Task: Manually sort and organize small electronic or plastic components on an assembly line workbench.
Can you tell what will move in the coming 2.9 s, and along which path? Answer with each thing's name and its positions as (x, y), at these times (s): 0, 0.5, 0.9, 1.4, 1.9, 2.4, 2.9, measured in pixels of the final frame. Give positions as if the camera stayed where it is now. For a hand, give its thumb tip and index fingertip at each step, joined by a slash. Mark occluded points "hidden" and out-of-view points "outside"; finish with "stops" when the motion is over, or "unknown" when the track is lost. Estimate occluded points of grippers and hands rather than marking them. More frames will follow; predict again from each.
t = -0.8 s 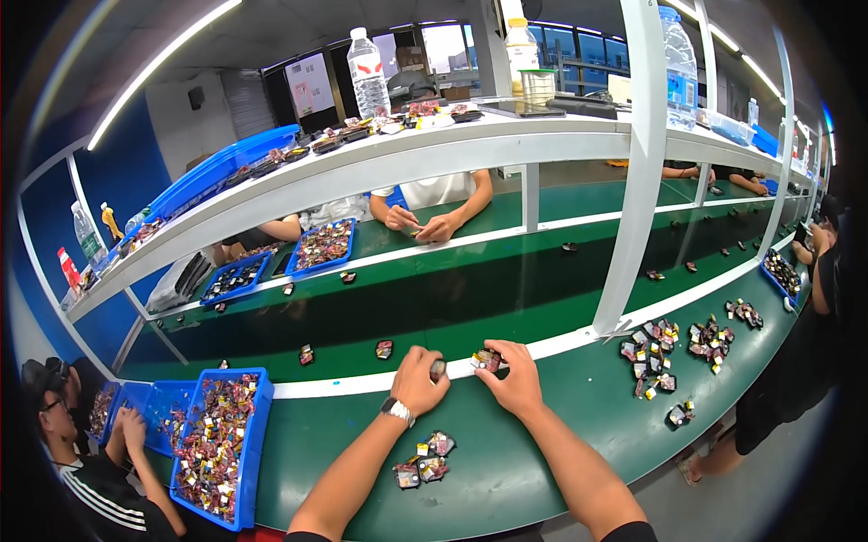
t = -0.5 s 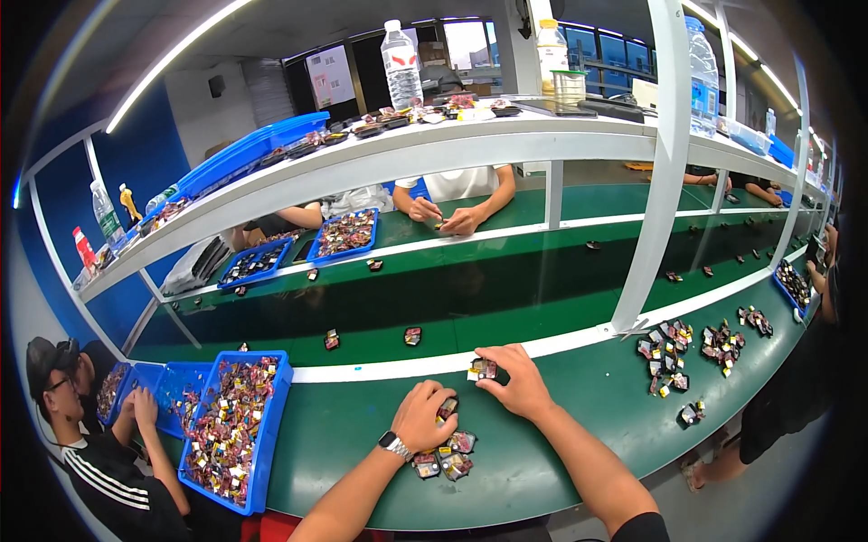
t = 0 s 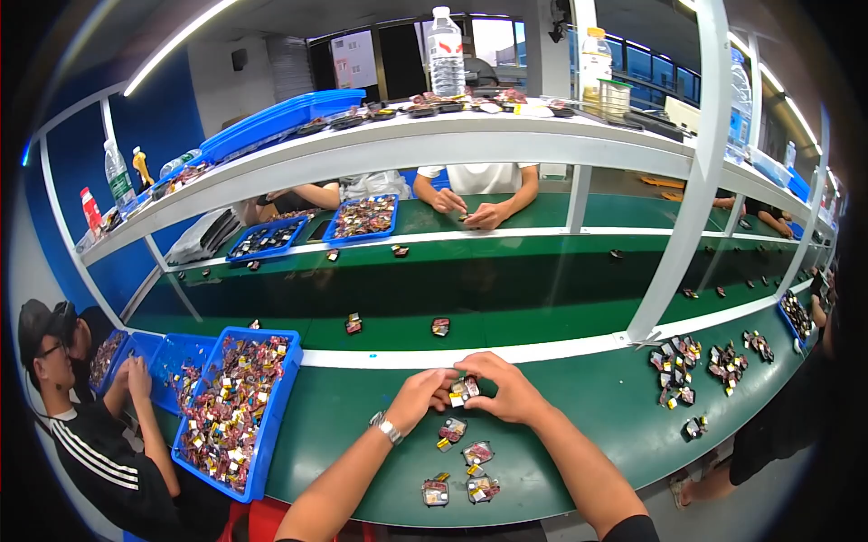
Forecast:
left hand: (447, 378)/(459, 379) (452, 382)/(462, 370) (453, 383)/(461, 373) (455, 391)/(462, 374) stops
right hand: (471, 405)/(462, 367) (468, 389)/(467, 375) (472, 391)/(468, 381) (469, 392)/(469, 385) (467, 404)/(468, 396) (465, 398)/(464, 390) (463, 398)/(461, 390)

